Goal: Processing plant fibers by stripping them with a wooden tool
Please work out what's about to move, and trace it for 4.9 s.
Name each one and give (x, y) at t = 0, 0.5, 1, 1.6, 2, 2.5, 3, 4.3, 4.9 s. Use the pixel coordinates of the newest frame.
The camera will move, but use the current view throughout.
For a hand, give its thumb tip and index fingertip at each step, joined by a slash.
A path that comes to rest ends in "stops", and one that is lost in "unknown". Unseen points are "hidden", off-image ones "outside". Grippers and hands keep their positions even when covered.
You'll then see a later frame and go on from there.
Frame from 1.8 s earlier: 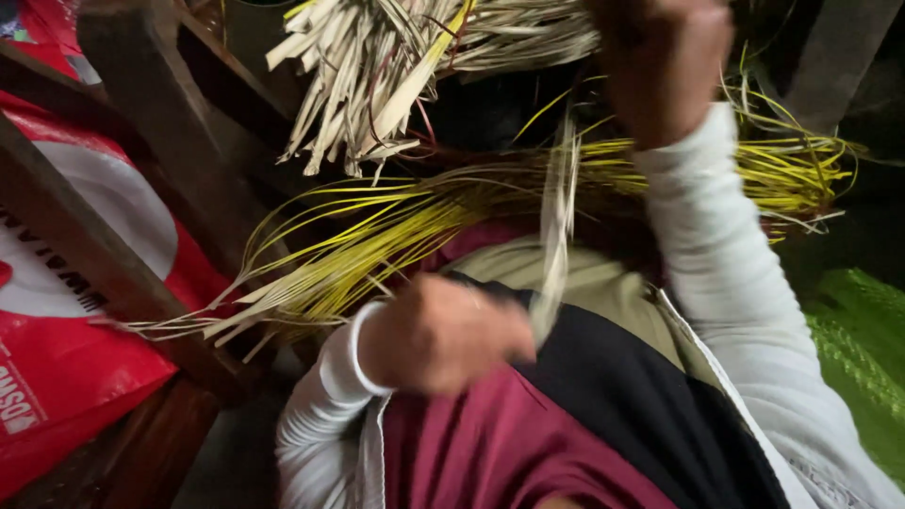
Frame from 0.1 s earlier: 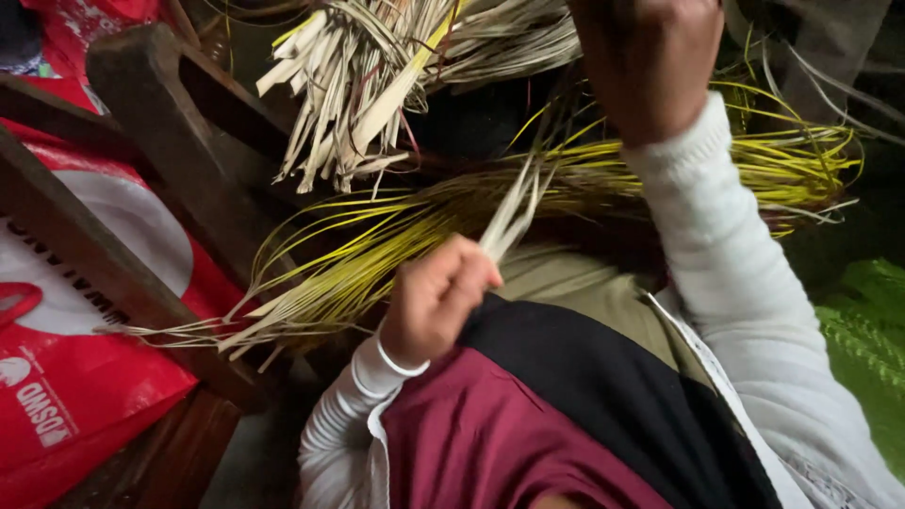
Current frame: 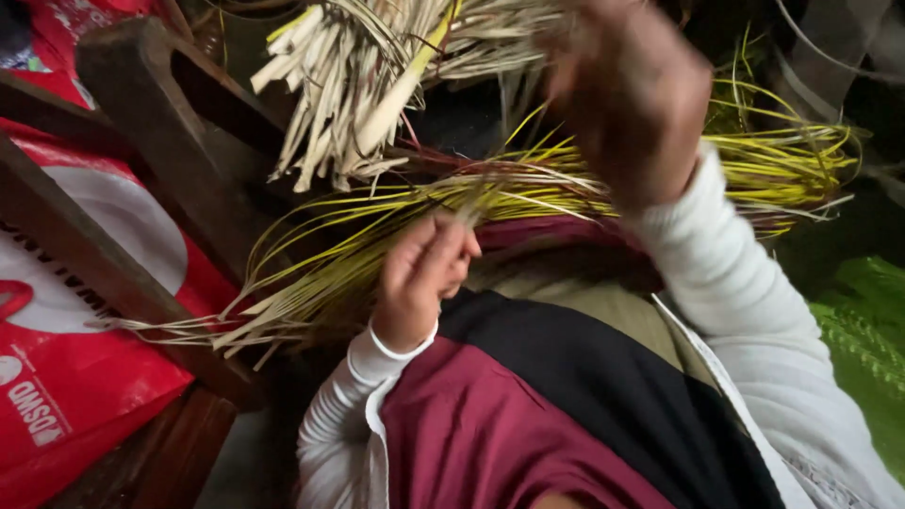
flat wooden stripping tool: (611, 49) (514, 238) (602, 29) (492, 196) (591, 39) (550, 320) (540, 198) (445, 200) (528, 62)
small bunch of pale fiber strips: (484, 191) (537, 98) (517, 196) (546, 102) (531, 200) (549, 123) (491, 192) (581, 121) (469, 231)
left hand: (457, 231)/(470, 255) (476, 228)/(498, 250) (468, 317)/(474, 332) (486, 257)/(476, 276) (481, 305)/(498, 308) (455, 235)/(457, 261) (470, 237)/(487, 265) (453, 266)/(452, 277) (429, 332)/(426, 331)
right hand: (585, 65)/(564, 66) (483, 209)/(506, 200) (575, 0)/(601, 46) (466, 194)/(503, 193) (561, 12)/(597, 56) (498, 319)/(494, 241) (488, 169)/(524, 175) (445, 212)/(472, 201) (494, 54)/(534, 93)

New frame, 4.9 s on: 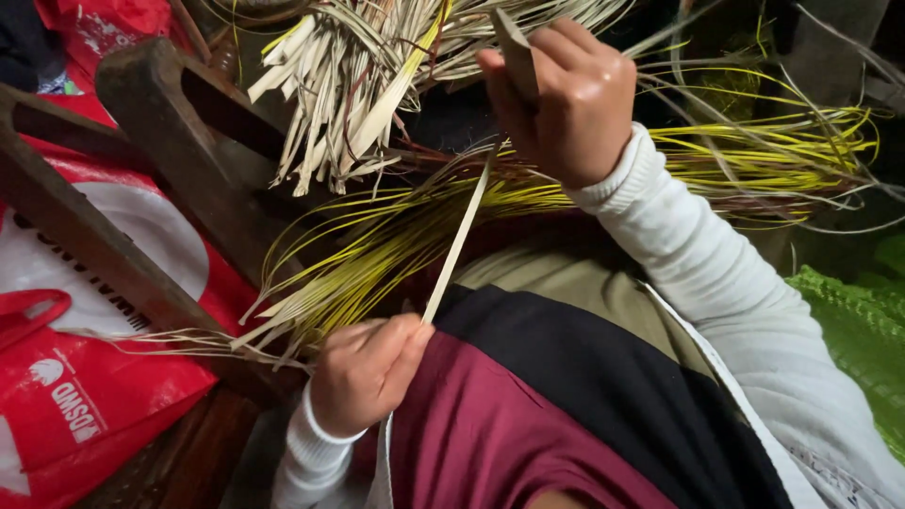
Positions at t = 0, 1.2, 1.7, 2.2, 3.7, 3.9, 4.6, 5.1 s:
flat wooden stripping tool: (515, 59) (465, 178) (459, 139) (514, 62) (639, 59) (604, 297) (560, 83) (574, 55)
small bunch of pale fiber strips: (464, 229) (610, 109) (608, 98) (488, 213) (463, 216) (479, 192) (488, 187) (495, 235)
left hand: (429, 330)/(427, 329) (463, 223)/(468, 201) (470, 220)/(465, 217) (477, 283)/(477, 290) (437, 285)/(455, 306) (433, 228)/(457, 252) (472, 241)/(487, 263) (470, 325)/(478, 327)
right hand: (480, 53)/(524, 90) (458, 190)/(489, 181) (447, 147)/(482, 156) (476, 61)/(528, 95) (582, 77)/(522, 76) (539, 306)/(489, 223) (494, 65)/(542, 99) (538, 46)/(580, 71)

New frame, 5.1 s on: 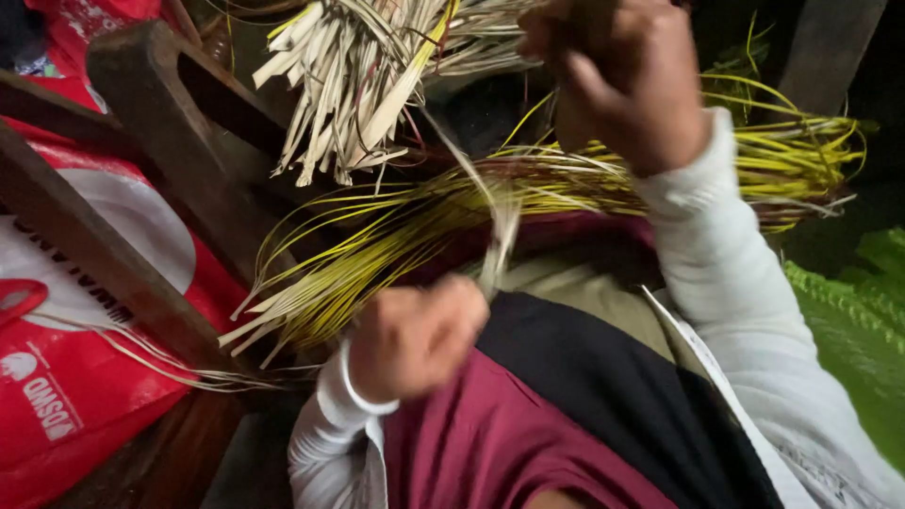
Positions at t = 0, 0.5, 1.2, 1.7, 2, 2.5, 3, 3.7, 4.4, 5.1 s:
flat wooden stripping tool: (583, 57) (461, 262) (554, 58) (538, 155) (528, 163) (556, 32) (624, 318) (575, 152) (653, 176) (593, 52)
small bunch of pale fiber strips: (501, 233) (511, 130) (448, 240) (619, 49) (597, 54) (492, 195) (515, 128) (531, 148) (498, 137) (524, 184)
left hand: (475, 322)/(482, 325) (457, 286)/(451, 288) (380, 332)/(404, 318) (497, 229)/(479, 201) (496, 223)/(509, 189) (476, 250)/(464, 278) (466, 222)/(489, 230) (492, 214)/(499, 227) (480, 211)/(472, 216) (511, 248)/(494, 262)
right hand: (547, 46)/(588, 73) (450, 266)/(475, 242) (498, 67)/(553, 110) (485, 165)/(530, 175) (484, 175)/(527, 175) (507, 37)/(539, 19) (578, 278)/(568, 247) (505, 195)/(512, 189) (580, 182)/(565, 208) (553, 75)/(565, 59)

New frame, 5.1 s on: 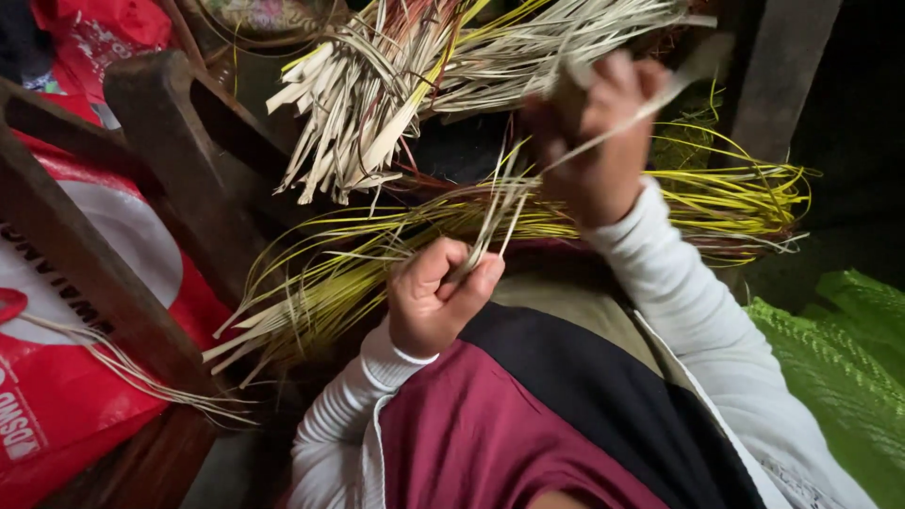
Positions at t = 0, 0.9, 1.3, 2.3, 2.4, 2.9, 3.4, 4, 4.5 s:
flat wooden stripping tool: (568, 93) (510, 180) (576, 90) (576, 46) (629, 18) (552, 261) (465, 282) (463, 270) (572, 129)
small bunch of pale fiber strips: (506, 205) (518, 125) (502, 192) (519, 186) (519, 193) (498, 144) (602, 173) (594, 172) (482, 194)
left hand: (493, 263)/(477, 276) (493, 237)/(499, 212) (484, 245)/(486, 254) (483, 266)/(496, 276) (463, 266)/(481, 276) (449, 208)/(467, 205) (471, 292)/(455, 249) (463, 281)/(456, 275) (462, 256)/(471, 253)
right hand: (534, 111)/(545, 98) (487, 198)/(498, 185) (551, 102)/(561, 61) (550, 59)/(551, 56) (590, 37)/(610, 33) (535, 274)/(513, 192) (453, 282)/(457, 241) (463, 242)/(481, 236) (529, 103)/(530, 107)

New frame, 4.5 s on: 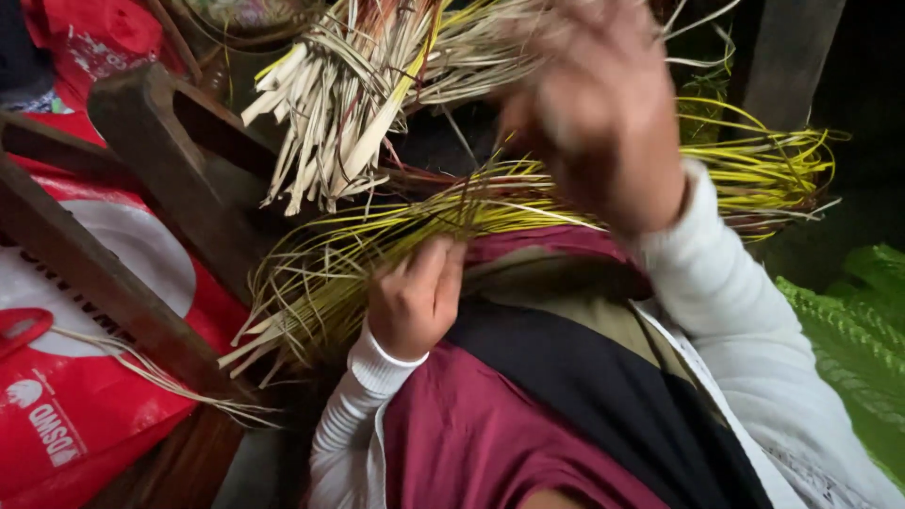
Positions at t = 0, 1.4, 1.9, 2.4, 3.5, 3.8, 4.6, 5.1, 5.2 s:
flat wooden stripping tool: (559, 120) (544, 259) (670, 36) (454, 278) (474, 187) (471, 236) (438, 153) (574, 29) (608, 77)
small bunch of pale fiber strips: (474, 191) (524, 125) (471, 168) (549, 144) (535, 118) (538, 138) (511, 108) (449, 209) (436, 199)
left hand: (457, 257)/(467, 253) (460, 257)/(479, 259) (440, 246)/(448, 252) (455, 278)/(449, 258) (488, 343)/(385, 231) (457, 251)/(457, 219) (445, 242)/(447, 251) (418, 277)/(438, 283) (417, 259)/(441, 262)
right hand: (509, 96)/(512, 99) (488, 256)/(500, 207) (634, 33)/(587, 27) (433, 267)/(457, 253) (429, 177)/(497, 200) (442, 227)/(478, 225) (416, 156)/(454, 168) (524, 15)/(550, 37) (547, 63)/(524, 15)

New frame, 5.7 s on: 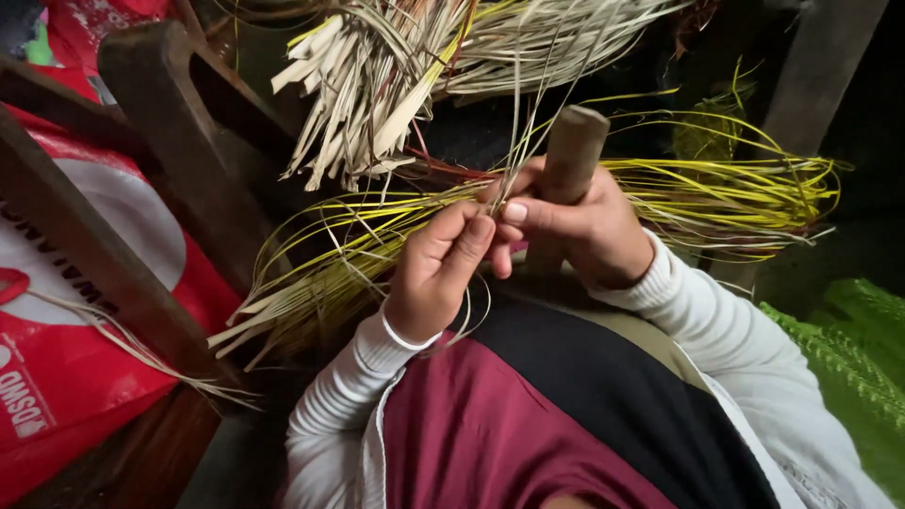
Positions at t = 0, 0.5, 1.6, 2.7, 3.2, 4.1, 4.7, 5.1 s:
flat wooden stripping tool: (568, 170) (574, 169) (625, 138) (562, 125) (676, 91) (702, 151) (576, 103) (601, 92)
small bunch of pale fiber strips: (512, 170) (513, 169) (504, 183) (531, 206) (480, 162) (502, 152) (522, 119) (528, 163)
left hand: (485, 225)/(505, 241) (479, 213)/(499, 233) (490, 221)/(492, 229) (493, 229)/(494, 236) (461, 222)/(469, 222) (483, 180)/(490, 182) (519, 210)/(524, 190) (505, 224)/(505, 240)
right hand: (503, 214)/(508, 217) (508, 208)/(512, 199) (595, 141)/(597, 141) (522, 144)/(542, 144) (673, 70)/(620, 40) (638, 176)/(567, 191) (535, 140)/(546, 176) (555, 120)/(564, 126)

